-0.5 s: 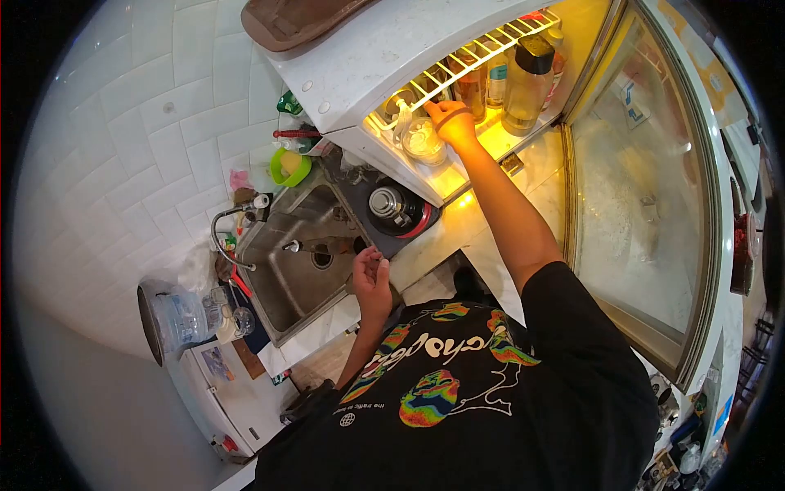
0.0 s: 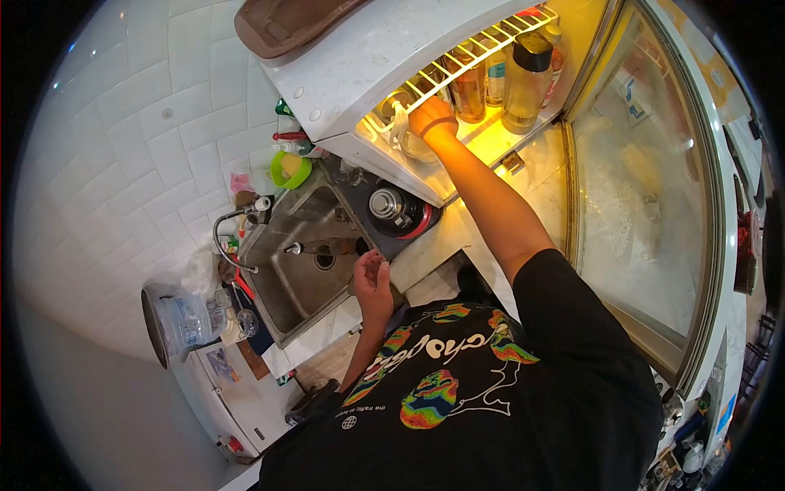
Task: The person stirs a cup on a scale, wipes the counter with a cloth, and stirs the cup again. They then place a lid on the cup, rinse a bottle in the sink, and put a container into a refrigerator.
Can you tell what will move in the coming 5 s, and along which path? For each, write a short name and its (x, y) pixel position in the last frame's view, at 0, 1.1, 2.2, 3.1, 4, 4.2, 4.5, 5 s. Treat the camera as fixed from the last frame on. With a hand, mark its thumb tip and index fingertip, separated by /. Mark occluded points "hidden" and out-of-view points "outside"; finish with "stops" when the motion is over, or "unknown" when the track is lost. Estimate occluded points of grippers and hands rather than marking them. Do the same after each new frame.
clear round plastic container: (418, 142) (421, 143) (436, 155) stops
right hand: (405, 106)/(417, 110) (416, 124)/(427, 129) (409, 113)/(413, 112) (422, 123)/(431, 117) (409, 86)/(433, 53) (404, 78)/(425, 63) (399, 87)/(408, 65) (403, 75)/(411, 55)

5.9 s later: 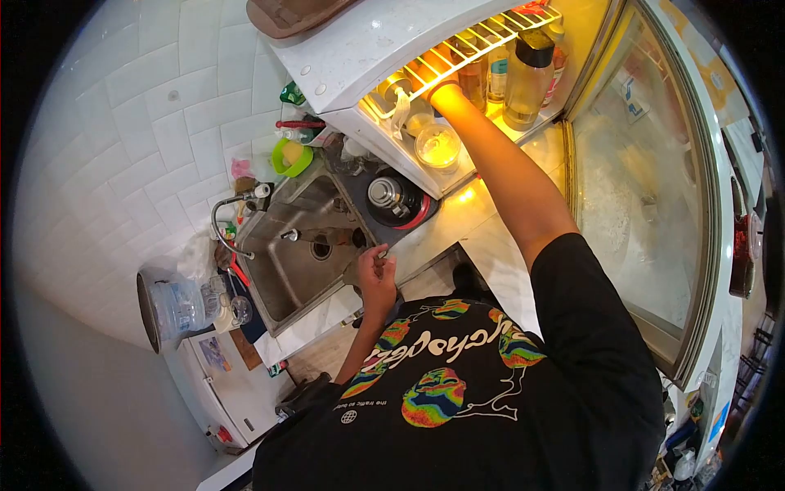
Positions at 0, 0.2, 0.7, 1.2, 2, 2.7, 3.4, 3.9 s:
right hand: (406, 69)/(402, 54) (395, 60)/(403, 38) (399, 65)/(402, 47) (399, 66)/(401, 47) (457, 81)/(446, 70) (450, 57)/(442, 58) (421, 76)/(433, 67) (393, 64)/(418, 34)

